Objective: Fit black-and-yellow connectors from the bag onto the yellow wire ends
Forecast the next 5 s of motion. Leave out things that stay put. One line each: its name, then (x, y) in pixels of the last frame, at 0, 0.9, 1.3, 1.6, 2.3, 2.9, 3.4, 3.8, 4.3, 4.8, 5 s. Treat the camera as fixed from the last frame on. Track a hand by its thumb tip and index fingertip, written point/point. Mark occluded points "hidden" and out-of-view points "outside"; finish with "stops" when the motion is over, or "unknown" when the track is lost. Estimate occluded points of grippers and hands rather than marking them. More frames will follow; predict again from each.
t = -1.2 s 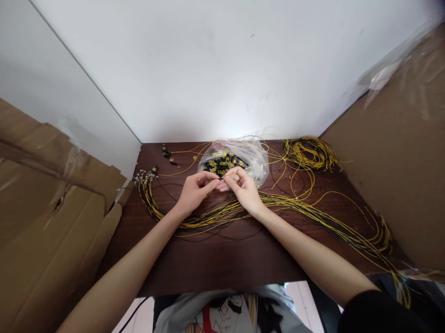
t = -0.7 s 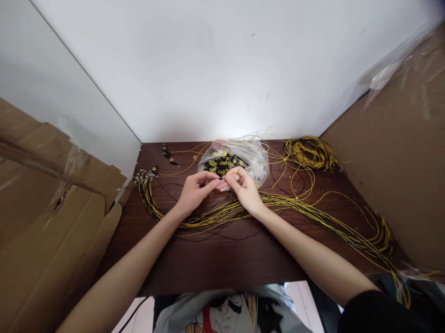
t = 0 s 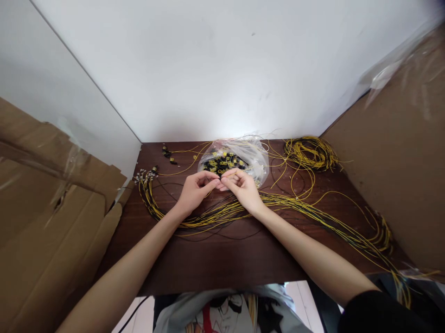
left hand: (221, 181)/(220, 180) (221, 181)/(220, 180) (221, 181)/(220, 180) (221, 181)/(220, 180) (221, 184)/(221, 180) (220, 202)/(224, 179) (219, 202)/(225, 181) (219, 199)/(224, 182) (218, 195)/(222, 183) (220, 186)/(221, 191) (220, 186)/(221, 191)

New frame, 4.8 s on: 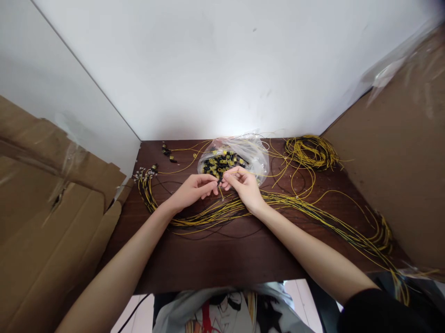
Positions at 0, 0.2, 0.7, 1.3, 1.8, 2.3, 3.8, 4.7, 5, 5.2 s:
left hand: (220, 184)/(221, 189) (220, 184)/(221, 189) (220, 185)/(221, 191) (220, 185)/(220, 196) (219, 184)/(219, 197) (219, 184)/(219, 197) (220, 183)/(218, 179) stops
right hand: (223, 174)/(225, 176) (224, 173)/(226, 176) (222, 177)/(223, 177) (221, 178)/(222, 176) (221, 179)/(222, 178) (224, 175)/(225, 175) (219, 181)/(219, 183) stops

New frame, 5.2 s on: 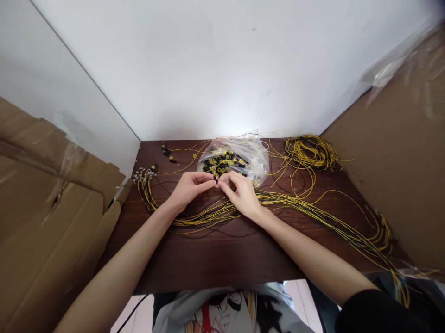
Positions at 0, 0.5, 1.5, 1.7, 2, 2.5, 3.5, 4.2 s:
right hand: (221, 183)/(219, 186) (220, 184)/(216, 188) (232, 181)/(218, 174) (233, 178)/(223, 176) (232, 177)/(226, 173) (231, 177)/(226, 174) (228, 179)/(224, 175) (225, 182)/(225, 179)

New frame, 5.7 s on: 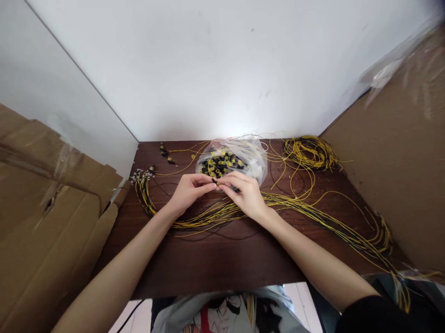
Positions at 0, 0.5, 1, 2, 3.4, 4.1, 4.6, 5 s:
right hand: (221, 186)/(214, 183) (220, 186)/(213, 185) (220, 186)/(212, 184) (236, 174)/(231, 173) (240, 176)/(233, 176) (244, 168)/(234, 167) (245, 167)/(237, 164) (240, 169)/(236, 169)

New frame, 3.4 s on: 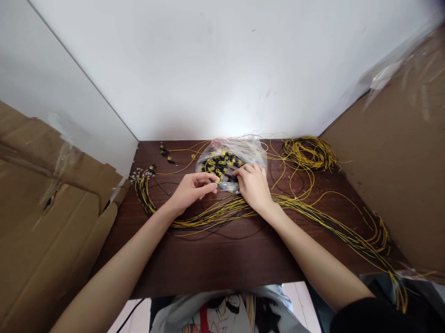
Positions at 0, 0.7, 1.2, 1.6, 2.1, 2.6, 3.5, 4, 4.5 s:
right hand: (240, 176)/(232, 176) (244, 168)/(234, 167) (245, 167)/(237, 164) (240, 168)/(236, 169) (241, 173)/(232, 169) (240, 170)/(233, 168) (222, 183)/(220, 180) stops

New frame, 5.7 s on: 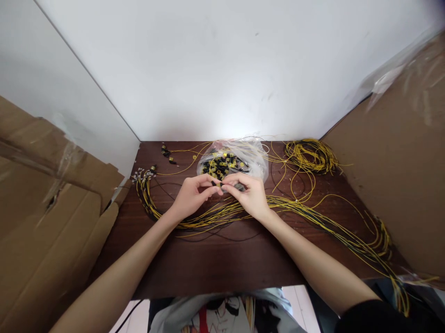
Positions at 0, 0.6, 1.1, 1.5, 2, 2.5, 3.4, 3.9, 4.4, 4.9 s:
yellow wire: (212, 183) (213, 184) (225, 180) (234, 177) (237, 177) (241, 178) (269, 138) (273, 138) (305, 136) (300, 140)
black-and-yellow connector: (218, 184) (218, 184) (216, 178) (242, 162) (246, 164) (251, 165) (158, 150) (162, 154) (165, 158) (164, 159)
left hand: (221, 188)/(221, 185) (222, 188)/(224, 181) (218, 182)/(221, 175) (242, 166)/(247, 160) unknown
right hand: (224, 186)/(222, 184) (223, 185)/(224, 182) (226, 181)/(231, 176) (221, 205)/(216, 186) unknown

